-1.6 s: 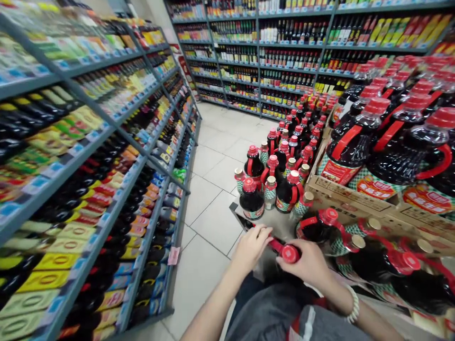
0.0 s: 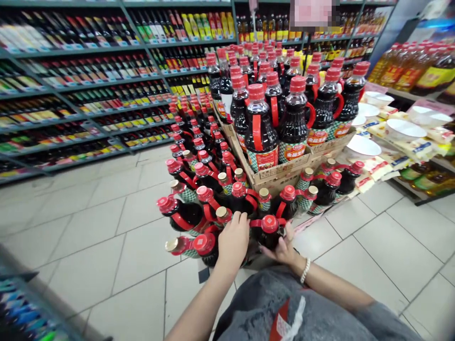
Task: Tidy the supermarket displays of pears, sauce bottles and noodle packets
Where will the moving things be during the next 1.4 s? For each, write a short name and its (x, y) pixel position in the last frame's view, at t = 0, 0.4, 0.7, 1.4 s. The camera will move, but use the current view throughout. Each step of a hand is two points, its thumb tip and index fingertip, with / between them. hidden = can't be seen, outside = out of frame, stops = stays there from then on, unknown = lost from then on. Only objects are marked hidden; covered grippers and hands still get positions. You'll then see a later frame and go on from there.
red-capped soy sauce jug bundled with a small bottle: (264, 236) (264, 233) (259, 228) (261, 232)
left hand: (246, 220)/(245, 217) (240, 229)/(242, 214) (242, 227)/(239, 214) (243, 233)/(242, 218)
right hand: (263, 246)/(269, 232) (264, 247)/(258, 247) (260, 244)/(254, 241) (272, 251)/(269, 240)

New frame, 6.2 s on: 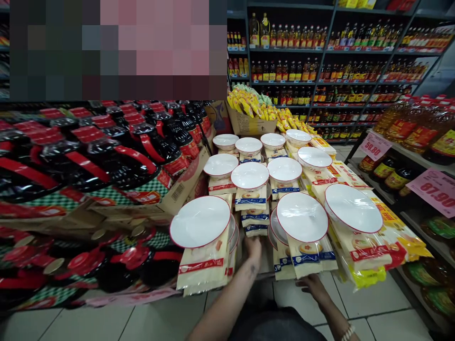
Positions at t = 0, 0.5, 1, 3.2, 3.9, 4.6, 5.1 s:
red-capped soy sauce jug bundled with a small bottle: hidden (46, 268) (46, 268) (46, 268) (46, 268) (45, 277) (49, 276)

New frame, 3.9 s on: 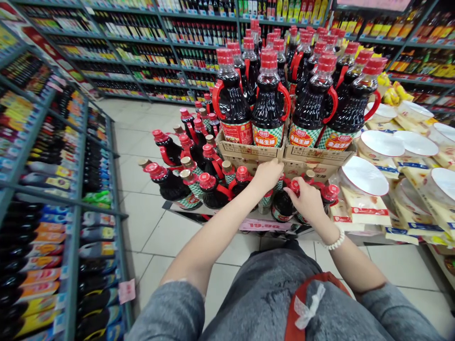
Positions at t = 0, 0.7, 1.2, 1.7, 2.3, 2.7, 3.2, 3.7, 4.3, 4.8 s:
red-capped soy sauce jug bundled with a small bottle: (245, 185) (249, 193) (249, 193) (247, 193) (247, 193) (248, 191) (254, 193) (248, 210) (239, 210) (247, 203)
left hand: (281, 172)/(281, 169) (250, 172)/(246, 170) (250, 171)/(245, 168) (248, 174)/(244, 168) (248, 172)/(239, 168) (248, 174)/(243, 173) (256, 180)/(254, 175) (246, 189)/(239, 188) (230, 196)/(223, 201) (239, 189)/(231, 196)
right hand: (286, 188)/(292, 183) (260, 193)/(268, 185) (260, 190)/(265, 186) (259, 184)/(264, 183) (262, 176)/(269, 180) (261, 178)/(268, 182) (260, 183)/(269, 190) (273, 192)/(273, 195) (251, 183)/(255, 179) (252, 172)/(246, 173)

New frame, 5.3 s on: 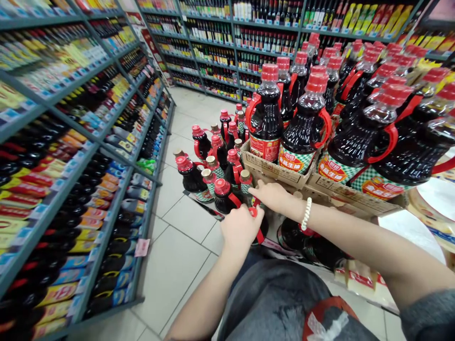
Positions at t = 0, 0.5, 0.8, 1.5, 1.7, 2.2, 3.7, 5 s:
left hand: (257, 207)/(247, 216) (255, 234)/(250, 210) (252, 245)/(254, 238) (263, 234)/(264, 228) (264, 234)/(265, 229) (260, 235)/(266, 231) (222, 167)/(228, 166) (215, 182)/(221, 179)
right hand: (259, 194)/(254, 192) (259, 191)/(252, 190) (258, 190)/(251, 192) (259, 187)/(257, 189) (269, 201)/(256, 184) (280, 233)/(276, 213) (236, 232)/(243, 213) (226, 206)/(238, 193)

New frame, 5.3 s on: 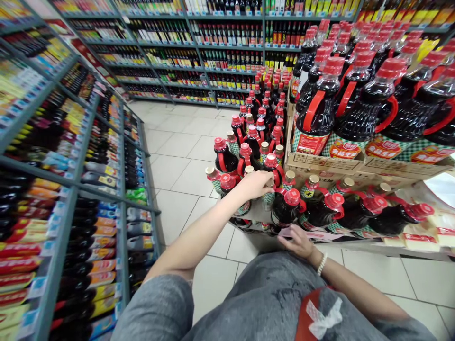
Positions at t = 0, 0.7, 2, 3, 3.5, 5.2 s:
red-capped soy sauce jug bundled with a small bottle: (228, 189) (228, 189) (230, 193) (239, 199) (244, 202) (246, 206)
left hand: (271, 191)/(271, 185) (277, 187)/(276, 181) (214, 190)/(213, 177) unknown

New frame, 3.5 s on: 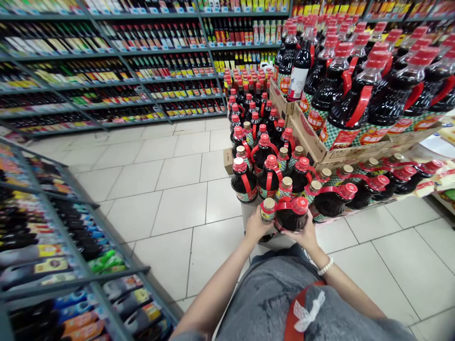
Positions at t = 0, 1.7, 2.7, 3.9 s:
left hand: (273, 222)/(265, 206) (253, 248)/(250, 236) (176, 234)/(179, 228) (215, 160)/(220, 159)
right hand: (284, 232)/(304, 206) (301, 228)/(303, 227) (284, 237)/(306, 236) (275, 236)/(277, 237)

